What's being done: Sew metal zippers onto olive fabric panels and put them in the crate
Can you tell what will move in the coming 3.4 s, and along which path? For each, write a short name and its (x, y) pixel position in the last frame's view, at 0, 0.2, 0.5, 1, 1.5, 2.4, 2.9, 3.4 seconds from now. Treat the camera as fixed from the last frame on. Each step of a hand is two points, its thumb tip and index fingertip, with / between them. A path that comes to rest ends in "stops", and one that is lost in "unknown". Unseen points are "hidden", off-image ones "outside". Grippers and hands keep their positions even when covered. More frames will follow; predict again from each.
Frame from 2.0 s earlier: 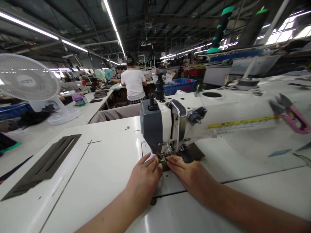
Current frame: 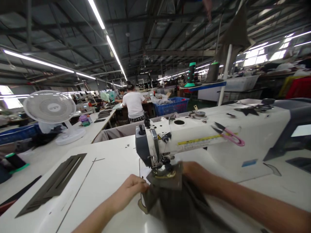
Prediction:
olive fabric panel with zipper and facing: (174, 193) (184, 194) (183, 190) (189, 192) (186, 188) (185, 184) (186, 183) (188, 183)
left hand: (151, 187)/(145, 205) (166, 216)/(167, 222) (196, 222)/(204, 212) (155, 189)/(158, 185) (155, 183)/(159, 183) (152, 180)/(158, 183) (152, 177)/(156, 180) (152, 179)/(157, 182)

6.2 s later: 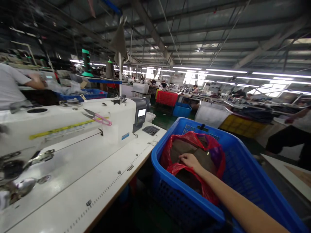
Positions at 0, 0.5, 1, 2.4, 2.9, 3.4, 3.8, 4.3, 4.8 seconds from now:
olive fabric panel with metal zipper: (194, 157) (187, 151) (104, 186) (94, 225) outside outside (49, 231) (53, 227) (67, 215)
right hand: (179, 157)/(179, 158) (172, 125)/(170, 127) (77, 145)/(80, 150) outside outside (70, 198)/(63, 197) (76, 196)/(71, 193) (74, 196)/(69, 194) (83, 179)/(90, 164)

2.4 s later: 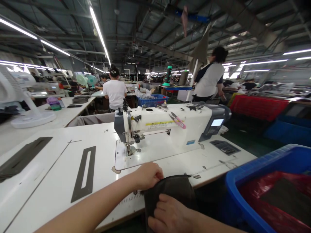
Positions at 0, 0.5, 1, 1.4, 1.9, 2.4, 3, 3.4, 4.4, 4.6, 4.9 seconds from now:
olive fabric panel with metal zipper: (169, 194) (142, 184) (142, 182) (146, 176) (147, 176) (152, 174) (150, 169) (150, 166) (150, 172) (152, 172) (151, 180)
slotted olive facing strip: (85, 172) (85, 172) (85, 172) (85, 172) (85, 172) (85, 172) (85, 172) (85, 172) (107, 197) (115, 185) (122, 189)
left hand: (155, 180)/(162, 182) (121, 174)/(126, 177) (120, 175)/(127, 175) (126, 173)/(132, 166) (129, 166)/(134, 165) (139, 195)/(136, 161) (139, 194)/(134, 156) (140, 194)/(136, 166) (95, 209)/(108, 182) (102, 185)/(112, 171) (111, 172)/(119, 164)
right hand: (151, 221)/(153, 223) (159, 206)/(148, 203) (157, 166)/(151, 162) (157, 166)/(154, 163) (156, 166)/(154, 163) (161, 158)/(163, 150) (160, 150)/(155, 144) (140, 170)/(136, 159) (138, 165)/(133, 155) (138, 168)/(134, 157) (136, 177)/(131, 164)

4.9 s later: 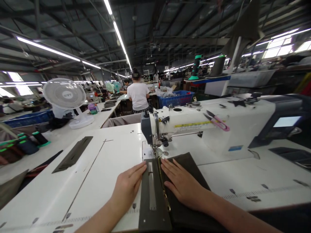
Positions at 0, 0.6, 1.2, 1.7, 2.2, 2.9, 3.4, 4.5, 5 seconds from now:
olive fabric panel with metal zipper: (184, 188) (183, 185) (185, 175) (184, 171) (185, 173) (179, 165) (177, 161) stops
slotted olive facing strip: (152, 191) (163, 187) (160, 179) (157, 174) (161, 178) (162, 173) (161, 168) (159, 166) (161, 163)
left hand: (141, 173)/(148, 166) (154, 175)/(162, 169) (154, 175)/(160, 169) (154, 176)/(161, 168) (154, 174)/(162, 166) (155, 164)/(159, 160) (156, 160)/(160, 157) (154, 167)/(160, 163) (159, 169)/(162, 167)
right hand: (166, 181)/(159, 166) (166, 178)/(158, 163) (167, 172)/(162, 161) (163, 173)/(158, 159) (166, 177)/(161, 161) (167, 169)/(156, 157) (166, 167)/(156, 153) (166, 184)/(164, 185) (168, 184)/(161, 185)

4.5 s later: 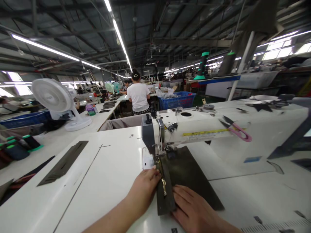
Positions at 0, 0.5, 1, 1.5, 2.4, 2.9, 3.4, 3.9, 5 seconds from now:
olive fabric panel with metal zipper: (186, 178) (186, 177) (183, 168) (182, 163) (180, 164) (180, 163) (183, 164) (181, 164) (181, 161)
slotted olive facing strip: (163, 181) (165, 179) (164, 170) (162, 167) (162, 166) (163, 162) (165, 164) (164, 166) (163, 163)
left hand: (157, 183)/(164, 177) (164, 188)/(167, 184) (161, 175)/(164, 172) (156, 176)/(162, 170) (164, 182)/(167, 184) (161, 181)/(166, 182) (160, 182)/(164, 182) (163, 187)/(164, 188) (160, 179)/(163, 179)
right hand: (173, 210)/(170, 209) (175, 209)/(167, 209) (170, 189)/(163, 191) (166, 179)/(162, 174) (166, 163)/(167, 169) (168, 162)/(167, 164) (170, 161)/(170, 158) (171, 158)/(169, 158) (169, 184)/(165, 182)

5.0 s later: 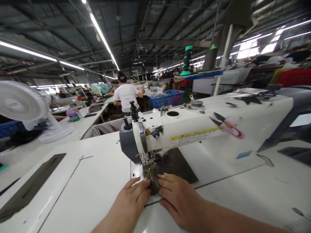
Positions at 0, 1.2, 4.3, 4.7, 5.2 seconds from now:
olive fabric panel with metal zipper: (173, 168) (171, 164) (184, 199) (179, 197) (178, 194)
slotted olive facing strip: (152, 173) (149, 172) (169, 174) (173, 166) (174, 166)
left hand: (149, 197)/(153, 194) (145, 180)/(148, 181) (149, 191)/(153, 189) (142, 177)/(147, 177) (146, 181)/(149, 181)
right hand: (160, 201)/(155, 199) (156, 176)/(151, 180) unknown

